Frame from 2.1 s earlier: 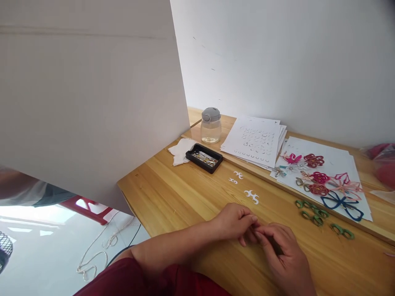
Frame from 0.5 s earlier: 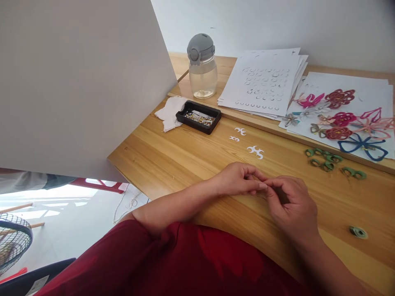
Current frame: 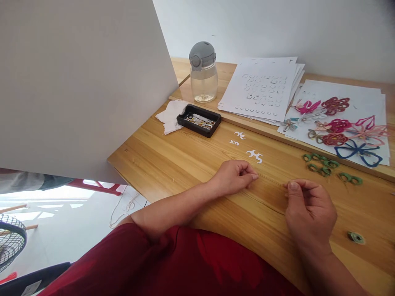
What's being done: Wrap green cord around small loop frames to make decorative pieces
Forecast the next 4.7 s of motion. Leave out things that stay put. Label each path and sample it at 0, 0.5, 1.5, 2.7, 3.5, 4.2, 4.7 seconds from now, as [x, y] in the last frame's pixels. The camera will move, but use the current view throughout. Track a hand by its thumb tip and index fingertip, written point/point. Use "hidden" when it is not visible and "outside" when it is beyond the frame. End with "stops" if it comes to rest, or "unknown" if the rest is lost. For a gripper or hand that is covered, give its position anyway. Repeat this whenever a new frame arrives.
thin green cord: [272, 181] [265, 184] [259, 182] [264, 185] [266, 188] [242, 144] hidden
left hand: [260, 177]/[254, 180] [259, 182]/[255, 185] [251, 157]/[254, 167] [265, 184]/[264, 176] [272, 193]/[262, 190] [241, 143]/[239, 148] [241, 143]/[239, 147]
right hand: [289, 182]/[288, 183] [275, 186]/[276, 188] [269, 188]/[268, 190] [269, 188]/[269, 190] [269, 188]/[269, 191] [271, 182]/[267, 175] [265, 153]/[254, 149]

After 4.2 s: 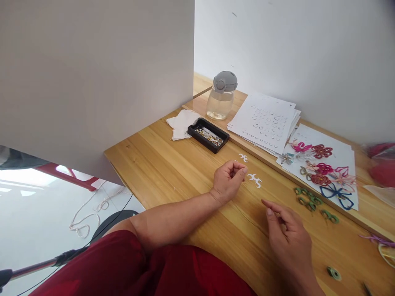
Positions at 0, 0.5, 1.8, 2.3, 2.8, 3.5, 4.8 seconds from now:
white crescent loop frame: [252, 177] [251, 173] hidden [171, 222] [169, 250] [303, 244] [278, 213]
thin green cord: [249, 168] hidden hidden [131, 182] [141, 208] [283, 257] [272, 215]
left hand: [249, 167]/[244, 170] [248, 167]/[244, 169] [230, 145]/[229, 151] [125, 188]/[133, 188] [141, 210]/[146, 207] [300, 241]/[289, 231] [284, 214]/[272, 209]
right hand: [268, 208]/[264, 200] [263, 179]/[253, 172] [215, 197]/[216, 185] [168, 244]/[172, 224] [177, 254]/[173, 252] [308, 241]/[299, 235] [277, 215]/[268, 220]

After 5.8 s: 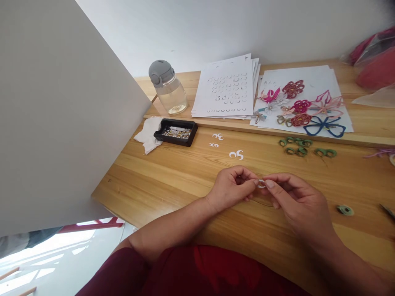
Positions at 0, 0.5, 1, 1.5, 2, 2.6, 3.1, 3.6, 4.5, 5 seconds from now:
white crescent loop frame: [261, 184] [262, 186] [259, 181] [261, 183] [263, 185] [262, 186] [262, 189] [258, 185] [259, 188] [244, 162]
thin green cord: [259, 181] [260, 181] [257, 178] [260, 178] [261, 202] [261, 200] [262, 183] [258, 179] [259, 183] [244, 157]
left hand: [264, 182]/[256, 182] [264, 182]/[257, 183] [259, 177]/[254, 179] [263, 178]/[259, 182] [259, 174]/[260, 180] [267, 181]/[262, 182] [273, 189]/[260, 186] [261, 181]/[254, 182] [263, 183]/[256, 185] [243, 156]/[239, 161]

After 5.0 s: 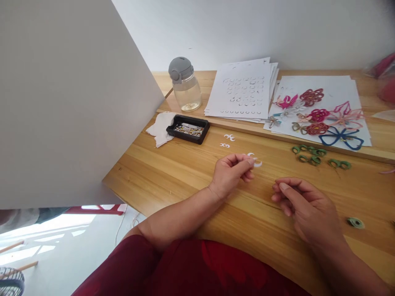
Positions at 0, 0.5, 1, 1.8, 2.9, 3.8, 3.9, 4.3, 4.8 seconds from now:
white crescent loop frame: [257, 164] [228, 138] [221, 133] [260, 169] [265, 181] [259, 174] [260, 174] [260, 176] [261, 179]
thin green cord: [257, 160] [227, 134] [240, 146] [260, 164] [266, 178] [265, 182] stops
left hand: [258, 159]/[251, 164] [225, 133]/[225, 139] [216, 128]/[217, 132] [262, 163]/[255, 165] [269, 177]/[262, 178] [260, 169]/[255, 171] [260, 168]/[255, 170] [261, 170]/[256, 172] [263, 173]/[257, 175]
right hand: [278, 182]/[277, 183] [244, 199]/[244, 197] [228, 185]/[231, 188] [259, 186]/[261, 191] [274, 186]/[269, 183] [270, 188]/[270, 189] [268, 187]/[270, 189] [266, 188]/[267, 190] [269, 186]/[270, 187]

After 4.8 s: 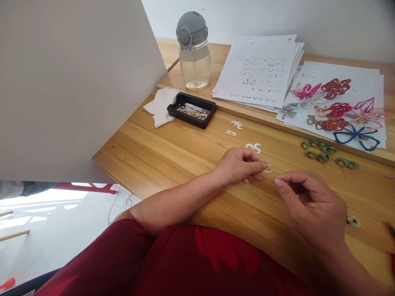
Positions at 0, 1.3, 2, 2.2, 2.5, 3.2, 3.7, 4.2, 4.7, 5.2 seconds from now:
white crescent loop frame: [267, 171] [271, 175] [271, 176] [269, 178] stops
left hand: [271, 165]/[264, 167] [273, 174]/[269, 175] [271, 175]/[269, 177] [269, 176]/[270, 176] [273, 166]/[271, 177] [275, 159]/[270, 177] [275, 165]/[271, 177] [278, 166]/[270, 177] [274, 164]/[269, 177] [283, 183]/[270, 178]
right hand: [277, 179]/[278, 181] [276, 180]/[273, 174] [277, 175]/[275, 172] [277, 175]/[275, 174] [274, 176]/[274, 176] stops

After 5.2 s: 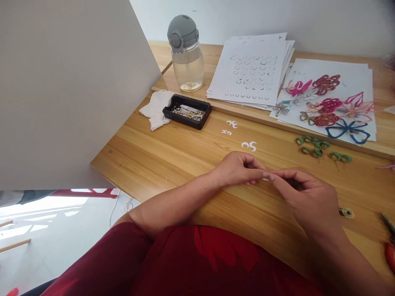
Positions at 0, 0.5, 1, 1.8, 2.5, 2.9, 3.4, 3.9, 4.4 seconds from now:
white crescent loop frame: [265, 178] [266, 178] [271, 176] [327, 273] outside outside outside outside [315, 271]
thin green cord: hidden hidden [281, 175] [337, 248] [339, 293] outside outside outside [322, 285]
left hand: [278, 179]/[266, 175] [272, 175]/[265, 174] [282, 175]/[267, 174] outside/[305, 242] outside/[306, 271] outside/[306, 268] outside unknown
right hand: [270, 173]/[270, 175] [268, 174]/[270, 175] [295, 179]/[289, 168] [338, 238]/[334, 223] outside/[334, 275] outside outside outside/[313, 274] outside/[323, 283]

